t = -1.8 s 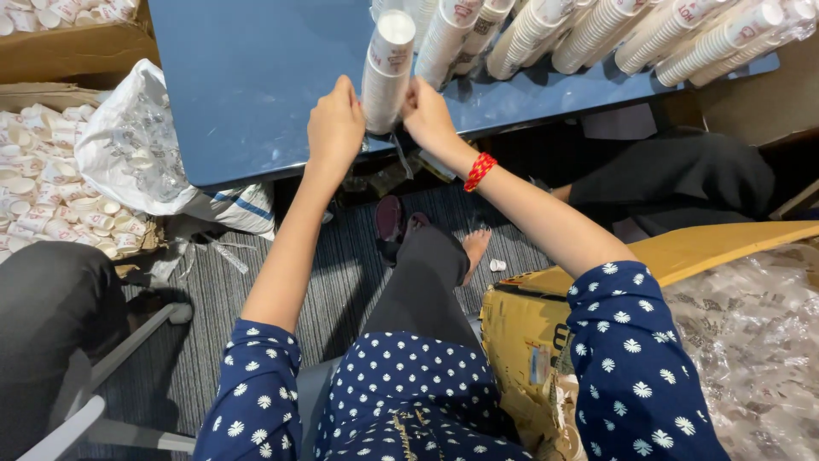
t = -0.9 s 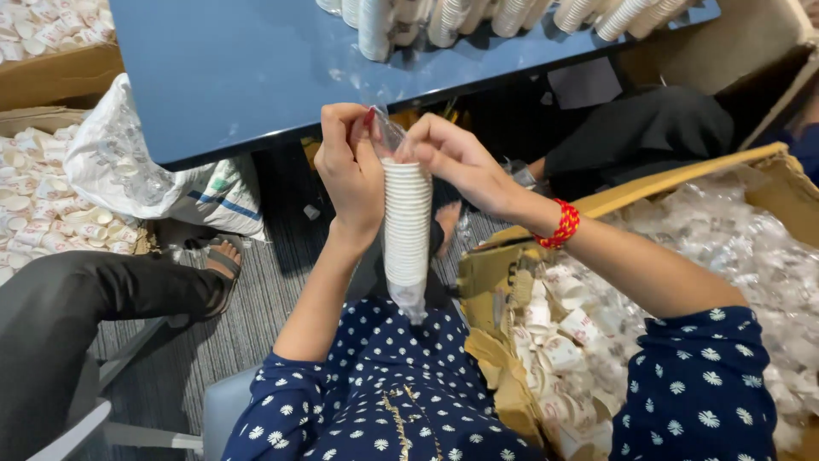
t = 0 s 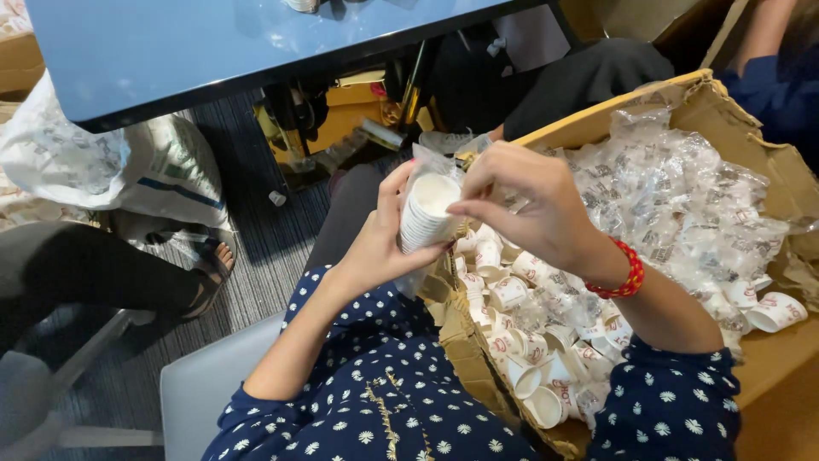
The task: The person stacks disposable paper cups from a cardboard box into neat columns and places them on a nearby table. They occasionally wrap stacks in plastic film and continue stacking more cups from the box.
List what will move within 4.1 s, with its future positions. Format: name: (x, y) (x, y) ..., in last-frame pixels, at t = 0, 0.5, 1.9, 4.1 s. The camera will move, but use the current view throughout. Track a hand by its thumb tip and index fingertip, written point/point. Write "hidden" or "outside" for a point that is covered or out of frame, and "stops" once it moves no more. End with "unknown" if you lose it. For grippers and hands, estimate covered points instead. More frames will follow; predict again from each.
paper cup stack in clear plastic sleeve: (429, 214) (450, 273) (382, 248) hidden
left hand: (444, 253)/(422, 166) (460, 295)/(452, 255) (336, 210)/(331, 165) (212, 124)/(205, 137)
right hand: (458, 212)/(469, 200) (472, 307)/(465, 287) (452, 205)/(433, 200) (655, 252)/(677, 195)

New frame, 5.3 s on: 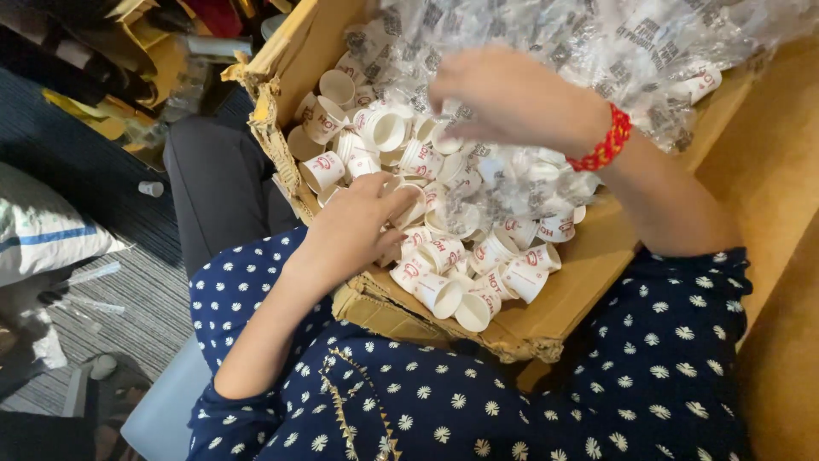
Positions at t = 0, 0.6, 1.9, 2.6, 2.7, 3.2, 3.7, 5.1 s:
stack of white paper cups: hidden (391, 195) (377, 179) (395, 196) (391, 187) (371, 164) (385, 164) (367, 182)
heap of clear printed plastic sleeves: (563, 77) (507, 66) (375, 98) stops
white paper cup with red print: hidden hidden hidden (434, 163) (415, 151) hidden hidden hidden
left hand: (400, 237)/(414, 191) (395, 218)/(381, 188) (390, 203)/(352, 152) (405, 226)/(384, 170) (408, 215)/(378, 163) (390, 195)/(339, 130) (396, 195)/(370, 141) (392, 202)/(342, 149)
right hand: (446, 144)/(445, 110) (532, 42)/(522, 34) (377, 168)/(361, 142) (441, 170)/(415, 155) (422, 153)/(397, 135) (385, 144)/(369, 122) (399, 141)/(383, 128) (391, 120)/(386, 117)

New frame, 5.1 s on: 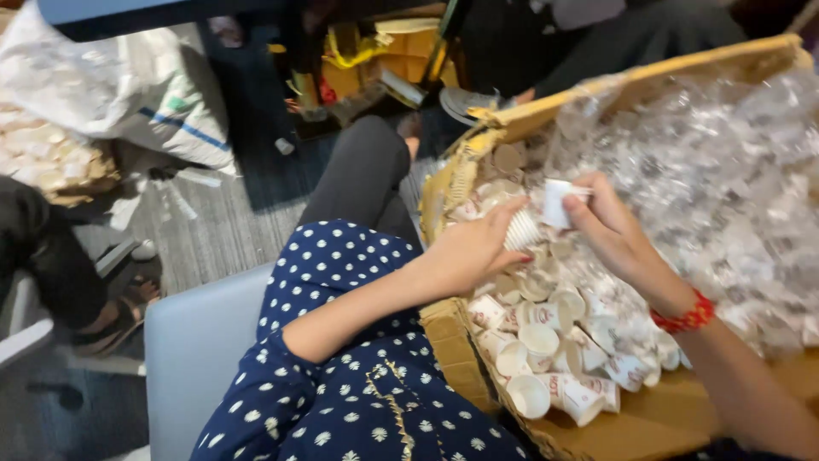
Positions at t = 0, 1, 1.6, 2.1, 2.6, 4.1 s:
stack of white paper cups: (520, 232) (521, 197) (516, 224) (502, 191) (521, 207) (541, 220)
white paper cup with red print: hidden (506, 274) (534, 204) hidden hidden hidden
left hand: (528, 258)/(519, 196) (517, 222)/(523, 172) (525, 255)/(513, 183) (523, 226)/(479, 160) (518, 232)/(519, 176) (525, 250)/(544, 190)
right hand: (573, 201)/(564, 196) (513, 267)/(503, 256) (581, 190)/(575, 172) (515, 231)/(517, 215) (520, 233)/(521, 201) (508, 280)/(503, 264)

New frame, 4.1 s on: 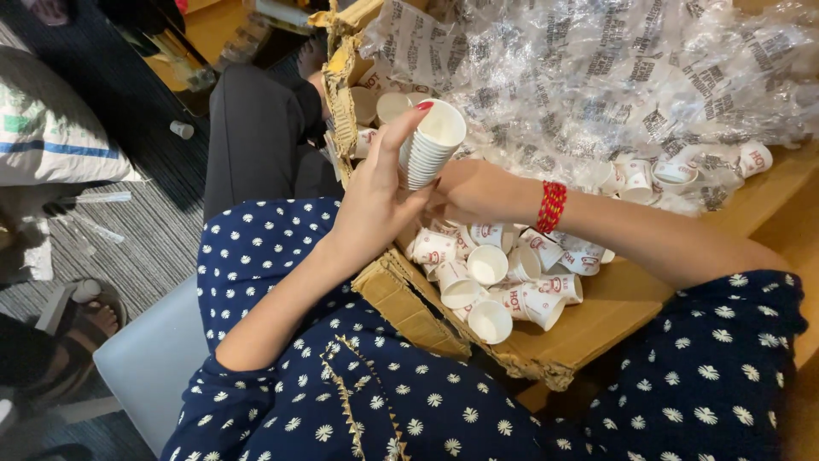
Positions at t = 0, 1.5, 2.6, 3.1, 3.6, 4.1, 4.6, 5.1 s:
stack of white paper cups: (431, 145) (424, 142) (427, 172) (406, 149) (408, 141) (425, 157) stops
white paper cup with red print: hidden hidden hidden hidden (499, 168) (475, 118) (493, 85) (461, 133)
left hand: (432, 182)/(417, 111) (393, 187)/(419, 108) (397, 219)/(447, 148) (408, 191)/(391, 110) (410, 185)/(384, 100) (391, 196)/(416, 110) stops
right hand: (437, 216)/(427, 201) (488, 108)/(482, 86) (445, 159)/(430, 132) (483, 286)/(436, 257) (498, 156)/(474, 159) (470, 121)/(455, 92) (456, 109)/(465, 68) (453, 107)/(461, 93)

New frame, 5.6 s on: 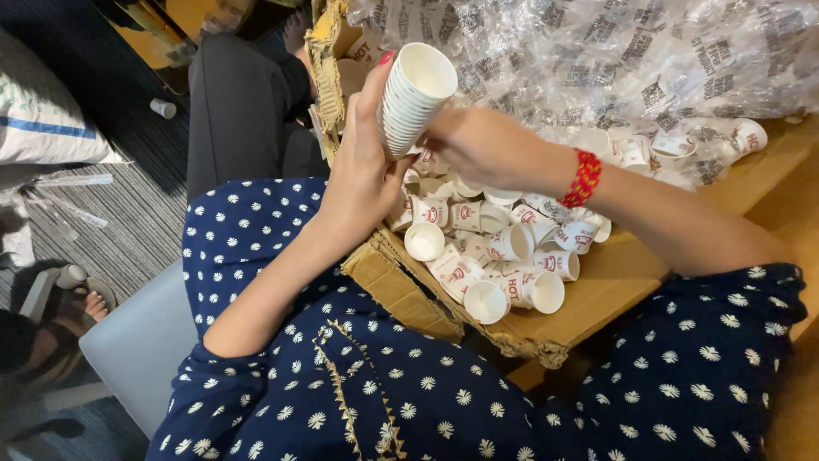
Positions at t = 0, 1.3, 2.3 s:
stack of white paper cups: (412, 100) (414, 93) (424, 85)
white paper cup with red print: hidden (448, 194) (459, 32)
right hand: (429, 152)/(416, 135) (470, 228)/(467, 201) (465, 87)/(447, 72)

